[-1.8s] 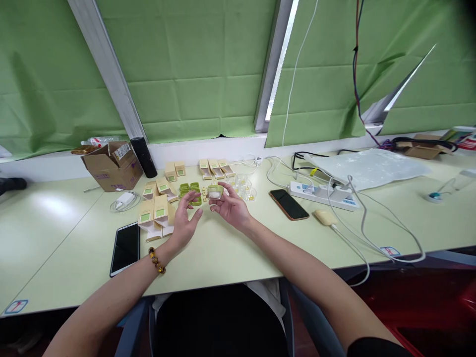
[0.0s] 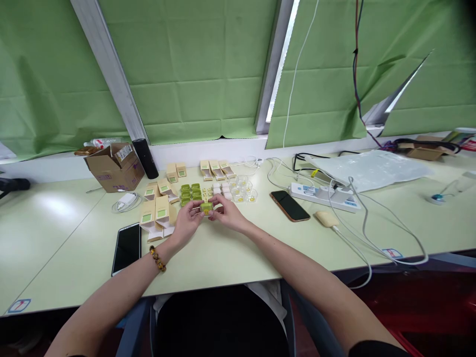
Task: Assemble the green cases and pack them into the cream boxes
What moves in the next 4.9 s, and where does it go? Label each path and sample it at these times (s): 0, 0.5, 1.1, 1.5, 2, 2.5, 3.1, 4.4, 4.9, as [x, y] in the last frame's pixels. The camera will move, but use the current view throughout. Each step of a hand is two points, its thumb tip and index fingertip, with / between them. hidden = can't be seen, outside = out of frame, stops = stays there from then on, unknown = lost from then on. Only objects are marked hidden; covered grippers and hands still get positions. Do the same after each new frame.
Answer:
assembled green case with clear lid: [207, 208] [211, 211] [222, 215] stops
cream box with green label: [205, 169] [205, 169] [205, 169] [205, 169] [206, 166] [207, 168] [210, 176] [226, 185] [208, 190]
left hand: [207, 212]/[204, 203] [211, 218]/[209, 206] [199, 206]/[205, 197] [204, 184]/[206, 182] [210, 180]/[210, 180] [198, 166]/[200, 165] [199, 207]/[203, 211] [200, 227]/[210, 226] [202, 213]/[193, 194]
right hand: [208, 213]/[209, 204] [214, 219]/[212, 210] [230, 224]/[221, 211] [244, 220]/[231, 211] [246, 219]/[230, 210] [237, 206]/[228, 200] [219, 196]/[210, 182] [232, 187]/[218, 185] [216, 203]/[215, 185]

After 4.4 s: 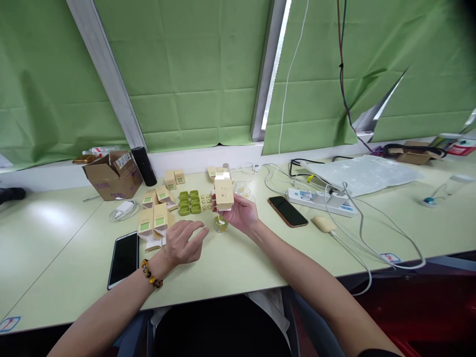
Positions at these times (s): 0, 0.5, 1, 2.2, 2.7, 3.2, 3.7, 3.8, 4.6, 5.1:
cream box with green label: [224, 192] [207, 198] [196, 202] [203, 214] [196, 207] [204, 207] [199, 205] [200, 205] [203, 203] [200, 206]
left hand: [199, 235]/[209, 233] [201, 221]/[192, 201] [195, 211]/[199, 201] [197, 224]/[196, 212] [189, 207]/[185, 202] [197, 216]/[189, 200] [200, 217]/[197, 205] [200, 217]/[197, 206] [203, 224]/[198, 201] [198, 219]/[193, 206]
right hand: [230, 194]/[217, 192] [215, 210]/[214, 193] [214, 207]/[212, 195] [216, 210]/[216, 195] [214, 221]/[207, 201] [213, 214]/[207, 201] [209, 218]/[204, 204] [208, 218]/[204, 204] [208, 214]/[207, 202] [207, 218]/[202, 206]

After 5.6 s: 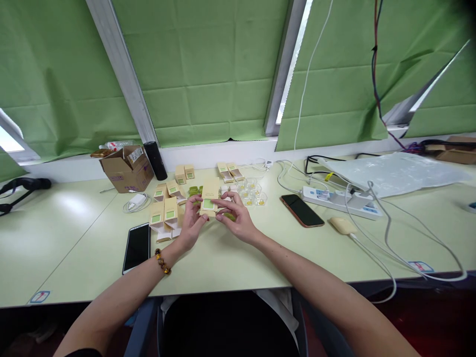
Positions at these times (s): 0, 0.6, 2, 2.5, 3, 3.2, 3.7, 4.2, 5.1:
cream box with green label: [210, 200] [210, 200] [210, 200] [203, 196] [206, 207] [207, 211] [211, 214] stops
left hand: [208, 214]/[202, 201] [209, 214]/[203, 202] [209, 213]/[202, 205] [209, 210]/[197, 190] unknown
right hand: [216, 215]/[211, 201] [214, 218]/[211, 202] [216, 214]/[212, 202] [217, 215]/[211, 205] [234, 205]/[227, 197] [236, 206]/[228, 197] [234, 207]/[225, 197] [240, 211]/[227, 198] [237, 226]/[227, 213]

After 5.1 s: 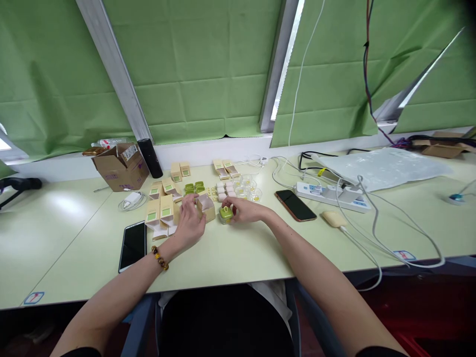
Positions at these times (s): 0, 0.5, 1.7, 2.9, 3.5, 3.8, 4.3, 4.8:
assembled green case with clear lid: [225, 213] [226, 213] [214, 200] [209, 213] [209, 214] [211, 214] [211, 214] hidden
cream box with green label: [207, 209] [206, 210] [209, 217] stops
right hand: [233, 222]/[223, 209] [230, 221]/[223, 211] [215, 206]/[212, 194] [212, 209]/[211, 209] [211, 211]/[210, 211] [218, 200]/[217, 199] [224, 198]/[225, 193] [215, 209]/[216, 198]

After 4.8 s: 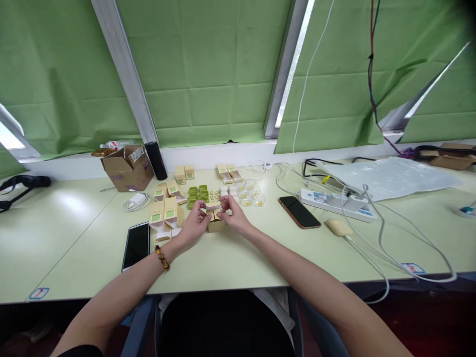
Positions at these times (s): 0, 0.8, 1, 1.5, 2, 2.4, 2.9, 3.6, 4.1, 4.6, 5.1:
cream box with green label: [216, 221] [215, 221] [215, 222] [214, 222] [214, 220] [214, 220] [214, 220] [214, 220] [216, 220] [205, 176] [196, 174]
left hand: [212, 215]/[208, 207] [207, 219]/[210, 213] [206, 217]/[209, 212] [210, 215]/[210, 215] [207, 219]/[212, 222] [202, 218]/[209, 216] [198, 214]/[202, 217] [198, 213]/[202, 212] [212, 226]/[222, 207] [206, 180]/[208, 166] [192, 178]/[195, 171]
right hand: [218, 213]/[220, 202] [221, 216]/[221, 213] [220, 217]/[220, 216] [221, 219]/[220, 219] [221, 217]/[221, 221] [223, 218]/[225, 216] [229, 213]/[233, 213] [230, 217]/[235, 218] [229, 218]/[233, 218] stops

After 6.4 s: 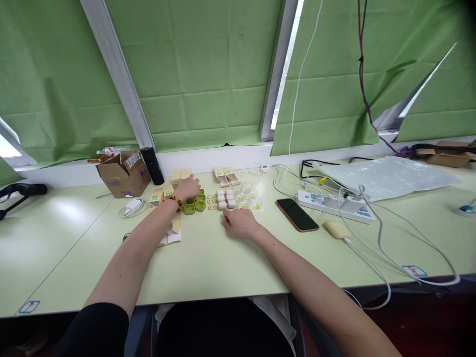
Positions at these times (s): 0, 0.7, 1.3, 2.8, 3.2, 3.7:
green case shell: [200, 206] [201, 207] [214, 210] [201, 280] [210, 257] [219, 236]
left hand: [200, 186]/[198, 185] [194, 211]/[196, 215] [209, 220]/[212, 225] [201, 210]/[201, 215] [196, 207]/[196, 208] [215, 245]/[217, 235]
right hand: [225, 222]/[228, 219] [226, 221]/[228, 219] [224, 221]/[227, 219] [201, 264]/[195, 257] [200, 264]/[191, 252] [220, 249]/[218, 232]

